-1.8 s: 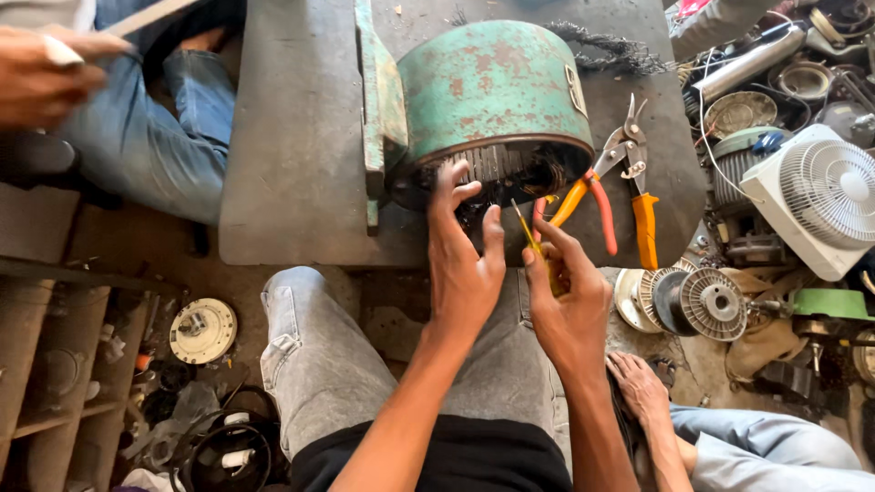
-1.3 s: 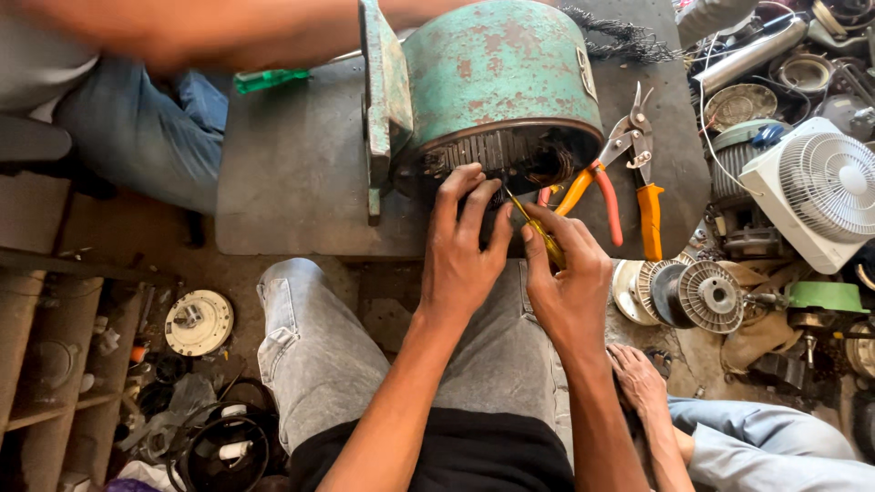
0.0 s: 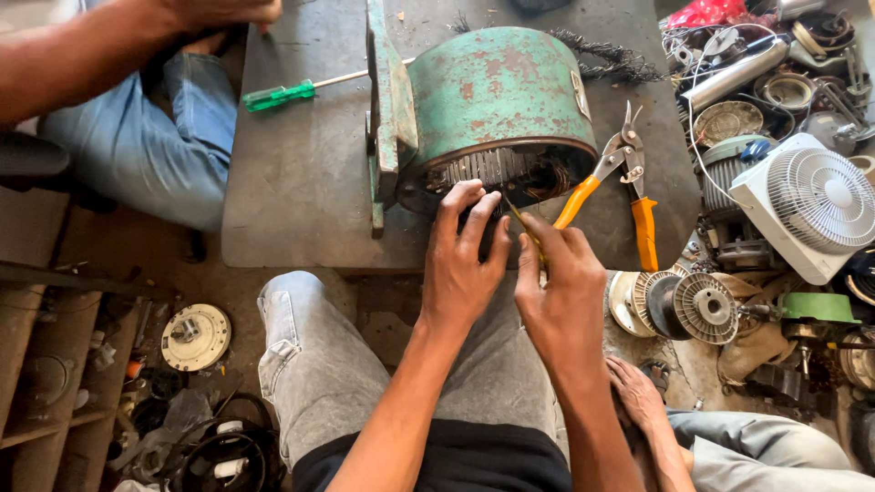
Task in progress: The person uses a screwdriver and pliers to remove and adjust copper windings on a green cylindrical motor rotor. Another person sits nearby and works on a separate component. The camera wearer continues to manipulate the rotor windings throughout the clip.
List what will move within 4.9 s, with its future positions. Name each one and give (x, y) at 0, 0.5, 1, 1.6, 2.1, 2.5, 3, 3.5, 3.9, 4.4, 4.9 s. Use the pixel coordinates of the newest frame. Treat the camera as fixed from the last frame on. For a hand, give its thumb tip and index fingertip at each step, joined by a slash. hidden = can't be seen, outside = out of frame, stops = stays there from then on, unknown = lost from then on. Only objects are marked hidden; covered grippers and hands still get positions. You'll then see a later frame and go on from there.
small yellow screwdriver: (528, 232) (527, 238) (526, 231) (515, 222) (532, 227) (543, 258) (522, 225) stops
left hand: (503, 223)/(493, 193) (503, 227)/(493, 197) (500, 227)/(491, 199) (492, 217)/(481, 192) (481, 190)/(487, 183) (473, 173)/(478, 165) (498, 213)/(480, 177) stops
right hand: (526, 239)/(526, 212) (524, 236)/(524, 216) (526, 236)/(526, 216) (526, 227)/(515, 214) (543, 249)/(538, 227) (551, 270)/(546, 250) (532, 237)/(532, 220) (529, 234)/(526, 220) (530, 229)/(530, 214) (532, 226)/(528, 210) (530, 226)/(521, 215)

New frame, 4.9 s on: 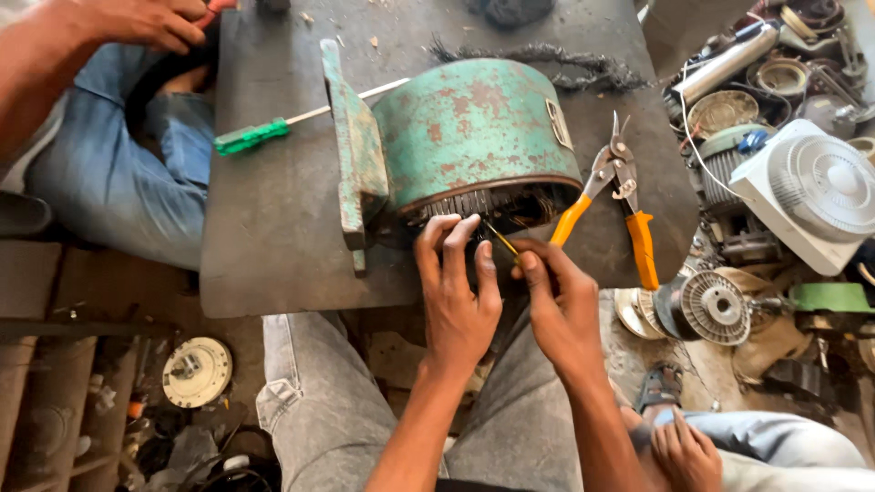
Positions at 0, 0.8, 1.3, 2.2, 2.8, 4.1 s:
small yellow screwdriver: (517, 254) (519, 264) (550, 280) (549, 285) (497, 228) (501, 210)
left hand: (484, 247)/(472, 218) (487, 250)/(474, 221) (498, 243)/(476, 223) (473, 214)/(476, 224) (457, 259)/(465, 246) (437, 252)/(457, 241)
right hand: (526, 256)/(516, 243) (533, 263)/(513, 254) (567, 278)/(546, 267) (524, 276)/(528, 271) (481, 214)/(493, 199) (482, 192)/(475, 212)

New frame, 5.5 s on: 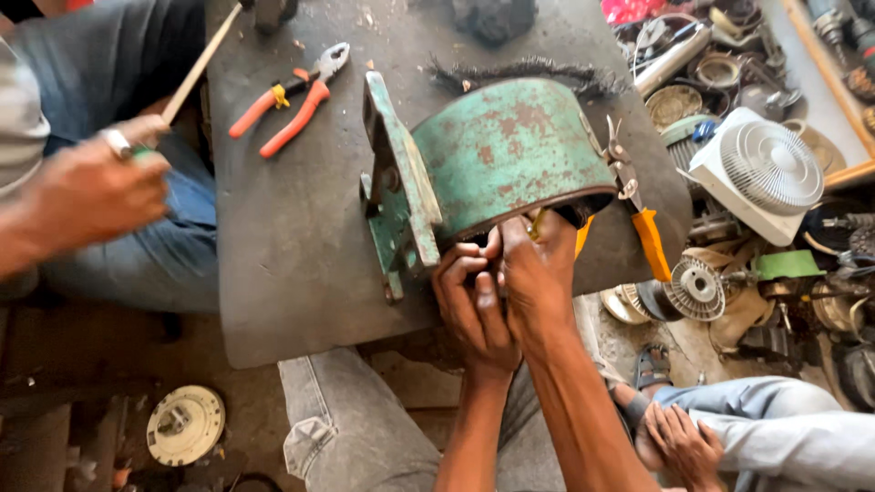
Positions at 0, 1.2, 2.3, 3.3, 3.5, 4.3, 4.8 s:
small yellow screwdriver: (536, 223) (582, 318) (555, 264) (540, 257) (529, 275) (506, 237) (565, 277)
left hand: (482, 278)/(482, 264) (517, 263)/(509, 241) (517, 262)/(511, 232) (526, 269)/(517, 231) (524, 278)/(509, 235) (498, 294)/(480, 249) (515, 274)/(515, 248)
right hand: (506, 213)/(500, 238) (562, 306)/(563, 261) (549, 259)/(552, 247) (546, 262)/(541, 255) (542, 273)/(535, 269) (489, 227)/(493, 217) (551, 280)/(567, 259)

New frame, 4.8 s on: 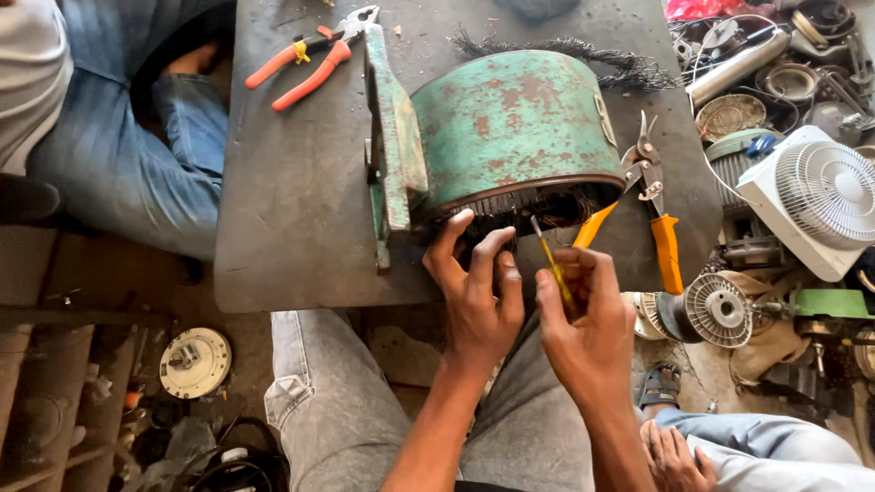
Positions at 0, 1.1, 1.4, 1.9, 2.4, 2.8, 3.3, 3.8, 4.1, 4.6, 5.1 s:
small yellow screwdriver: (555, 269) (537, 238) (533, 238) (539, 230) (541, 234) (532, 226) (535, 243) (573, 299) (602, 314) (632, 333) (576, 302)
left hand: (504, 260)/(507, 234) (499, 263)/(504, 234) (499, 263)/(504, 234) (496, 263)/(496, 238) (497, 264)/(489, 243) (494, 265)/(493, 243) (496, 264)/(487, 241) (511, 258)/(509, 209) (546, 242)/(508, 193) (524, 194)/(516, 168) (515, 201)/(509, 180)
right hand: (539, 270)/(560, 251) (524, 234)/(537, 207) (522, 237)/(531, 208) (527, 231)/(528, 215) (537, 240)/(546, 216) (539, 235)/(543, 215) (536, 251)/(531, 233) (583, 302)/(581, 281) (612, 323)/(610, 301) (638, 339)/(637, 317) (575, 306)/(590, 281)

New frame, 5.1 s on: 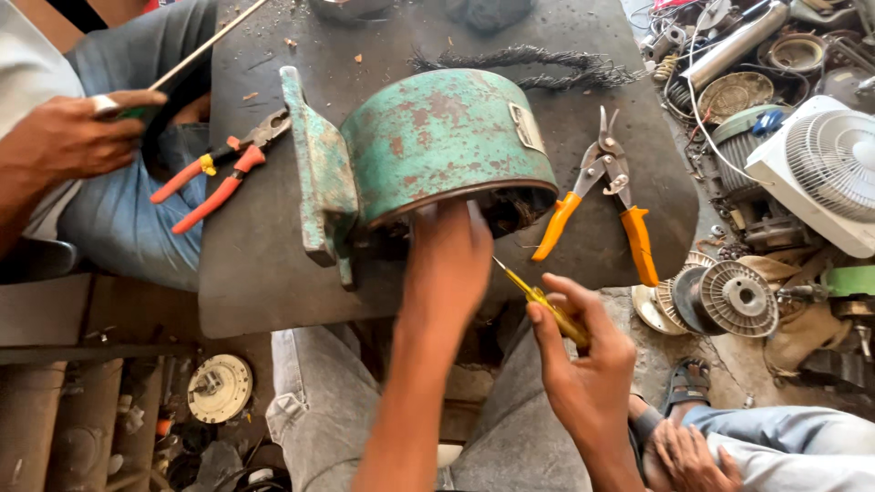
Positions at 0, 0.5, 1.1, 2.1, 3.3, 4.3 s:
small yellow screwdriver: (541, 302) (506, 237) (496, 240) (532, 327) (540, 373) (526, 381)
left hand: (473, 208)/(467, 188) (453, 246)/(446, 209) (456, 250)/(446, 211) (484, 233)/(465, 202) (216, 186)/(228, 176) (361, 122)/(377, 117)
right hand: (540, 307)/(554, 280) (500, 238)/(518, 235) (483, 236)/(502, 234) (536, 324)/(542, 325) (542, 374)/(548, 370) (518, 380)/(527, 378)

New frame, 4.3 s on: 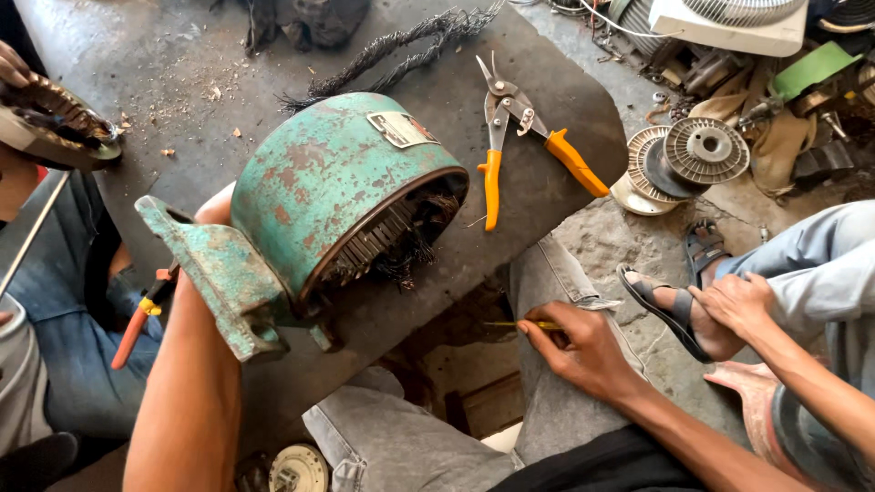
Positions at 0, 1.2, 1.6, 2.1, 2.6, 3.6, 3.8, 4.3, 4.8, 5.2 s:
small yellow screwdriver: (530, 325) (525, 321) (530, 305) (453, 249) (438, 243) (444, 238) (448, 237) (440, 235) (421, 266) (450, 240)
left hand: (255, 183)/(268, 169) (207, 105)/(224, 110) (11, 147)/(63, 118) (387, 318)/(380, 301) (393, 242)/(374, 240) (394, 242)/(371, 236) (397, 243)/(373, 237) (393, 241)/(371, 235) (344, 266)/(365, 230) (379, 233)/(376, 233)
right hand: (523, 329)/(530, 323) (519, 326)/(525, 319) (528, 309)/(535, 297) (447, 253)/(448, 231) (429, 240)/(432, 228) (438, 239)/(441, 227) (441, 238)/(445, 225) (446, 229)/(435, 230) (430, 264)/(421, 259) (447, 239)/(444, 230)

